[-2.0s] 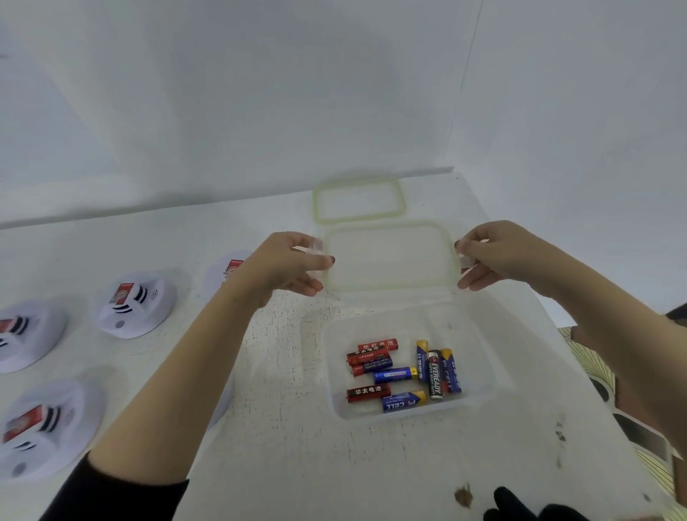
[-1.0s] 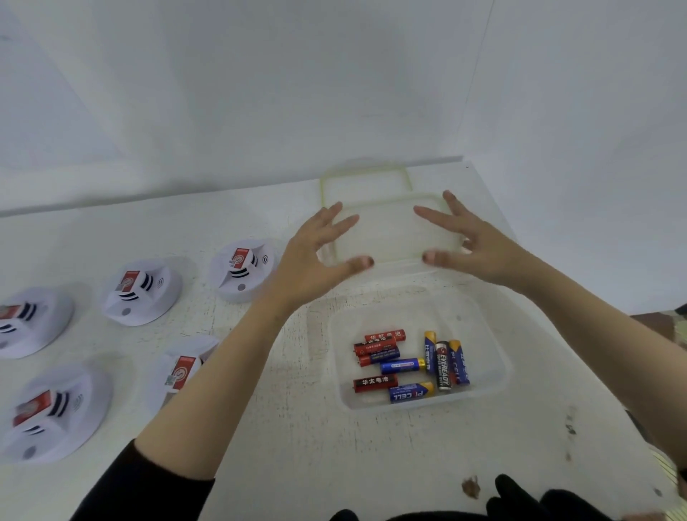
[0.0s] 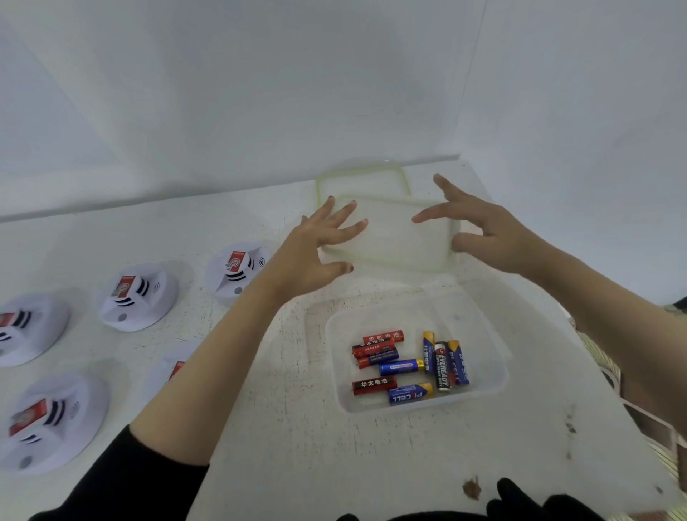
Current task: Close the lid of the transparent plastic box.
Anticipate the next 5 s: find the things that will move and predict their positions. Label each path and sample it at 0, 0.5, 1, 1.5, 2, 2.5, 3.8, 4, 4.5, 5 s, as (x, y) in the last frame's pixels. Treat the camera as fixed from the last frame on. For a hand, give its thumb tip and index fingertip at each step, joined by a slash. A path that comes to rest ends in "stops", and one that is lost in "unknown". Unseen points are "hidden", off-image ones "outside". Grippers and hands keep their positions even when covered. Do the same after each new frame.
empty transparent plastic box: (389, 245) (385, 238) (381, 238) (379, 239) (377, 237) (389, 247) (398, 247) (394, 252) stops
clear lid with green rim: (362, 182) (362, 182) (362, 182) (362, 182) (362, 182) (362, 182) (362, 182) (362, 182) (362, 182) (370, 164)
left hand: (351, 262)/(362, 209) (409, 280)/(376, 207) (399, 279)/(372, 208) (342, 248)/(362, 216) (373, 262)/(364, 220) (314, 238)/(369, 220) (348, 212)/(355, 196) (341, 230)/(351, 211) (325, 212)/(326, 193) (319, 203)/(324, 185)
right hand: (451, 243)/(413, 219) (415, 281)/(409, 233) (418, 265)/(415, 237) (418, 255)/(413, 219) (417, 245)/(419, 227) (449, 252)/(404, 220) (460, 247)/(423, 221) (439, 231)/(428, 210) (437, 181)/(429, 178) (419, 176)/(420, 169)

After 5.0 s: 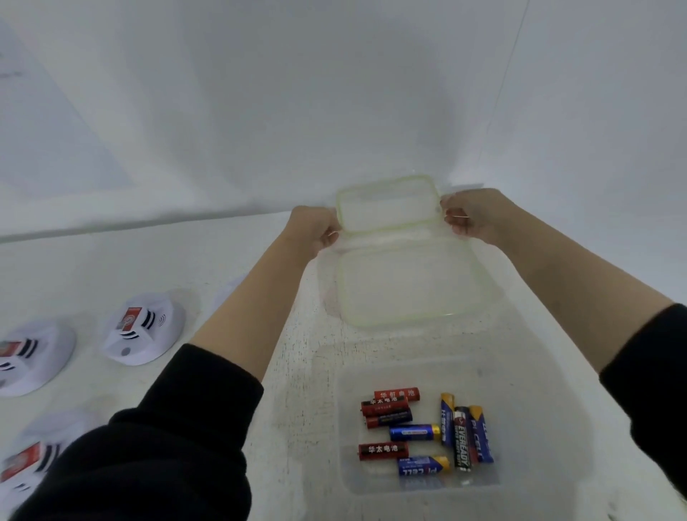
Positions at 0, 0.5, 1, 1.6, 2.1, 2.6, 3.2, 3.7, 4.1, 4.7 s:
clear lid with green rim: (389, 204) (419, 180) outside outside outside (427, 511) (426, 514) outside outside outside
transparent plastic box with batteries: (427, 422) (427, 422) (427, 422) (427, 422) (425, 438) (426, 426) (428, 430) (428, 456) (430, 445) (399, 489)
left hand: (334, 235)/(339, 216) (308, 170)/(315, 164) (372, 450)/(381, 384) (354, 422)/(342, 366) (333, 429)/(332, 377) (340, 407)/(345, 368) (341, 403)/(347, 373) (374, 470)/(375, 394) outside/(379, 409) (319, 490)/(361, 445)
right hand: (440, 210)/(442, 203) (533, 139)/(498, 153) (534, 398)/(539, 398) (510, 417)/(515, 372) (533, 433)/(512, 387) (519, 418)/(495, 386) (527, 429)/(504, 391) (479, 482)/(485, 404) outside/(451, 429) outside

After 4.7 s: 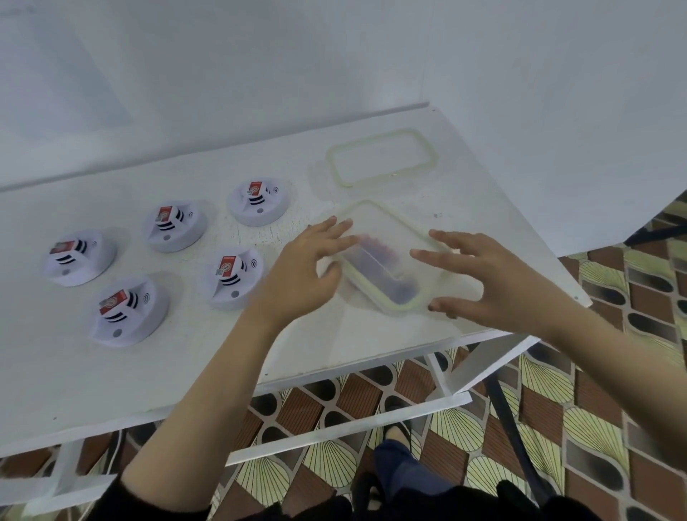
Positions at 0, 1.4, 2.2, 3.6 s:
clear lid with green rim: (389, 256) (379, 268) (368, 264) (403, 232)
transparent plastic box with batteries: (388, 269) (379, 279) (368, 274) (400, 245)
left hand: (338, 259)/(362, 224) (370, 306)/(357, 253) (391, 328)/(372, 260) (377, 259)/(360, 220)
right hand: (427, 304)/(411, 249) (400, 290)/(399, 257) (399, 311)/(391, 271) (456, 220)/(436, 201)

